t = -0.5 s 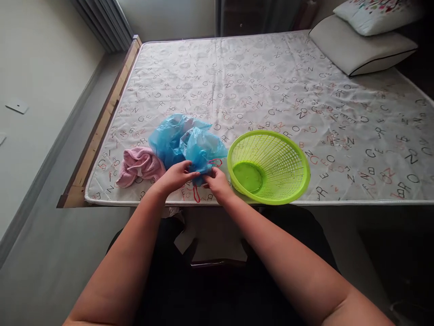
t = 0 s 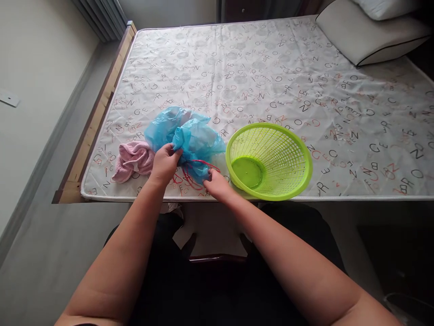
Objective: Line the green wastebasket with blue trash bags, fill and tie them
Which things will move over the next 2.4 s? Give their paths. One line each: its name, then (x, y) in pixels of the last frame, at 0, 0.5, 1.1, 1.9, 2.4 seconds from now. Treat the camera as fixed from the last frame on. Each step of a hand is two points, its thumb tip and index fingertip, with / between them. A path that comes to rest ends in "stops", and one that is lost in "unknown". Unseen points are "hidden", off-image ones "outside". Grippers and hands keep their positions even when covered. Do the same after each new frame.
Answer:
left hand: (185, 148)/(182, 149) (201, 167)/(196, 169) (184, 162)/(187, 151) (182, 164)/(174, 154) (198, 159)/(195, 167)

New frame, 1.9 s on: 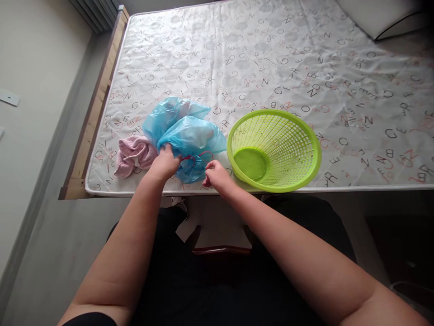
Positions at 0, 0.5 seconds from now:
left hand: (182, 157)/(173, 148) (198, 151)/(195, 160)
right hand: (205, 175)/(205, 170) (201, 172)/(196, 168)

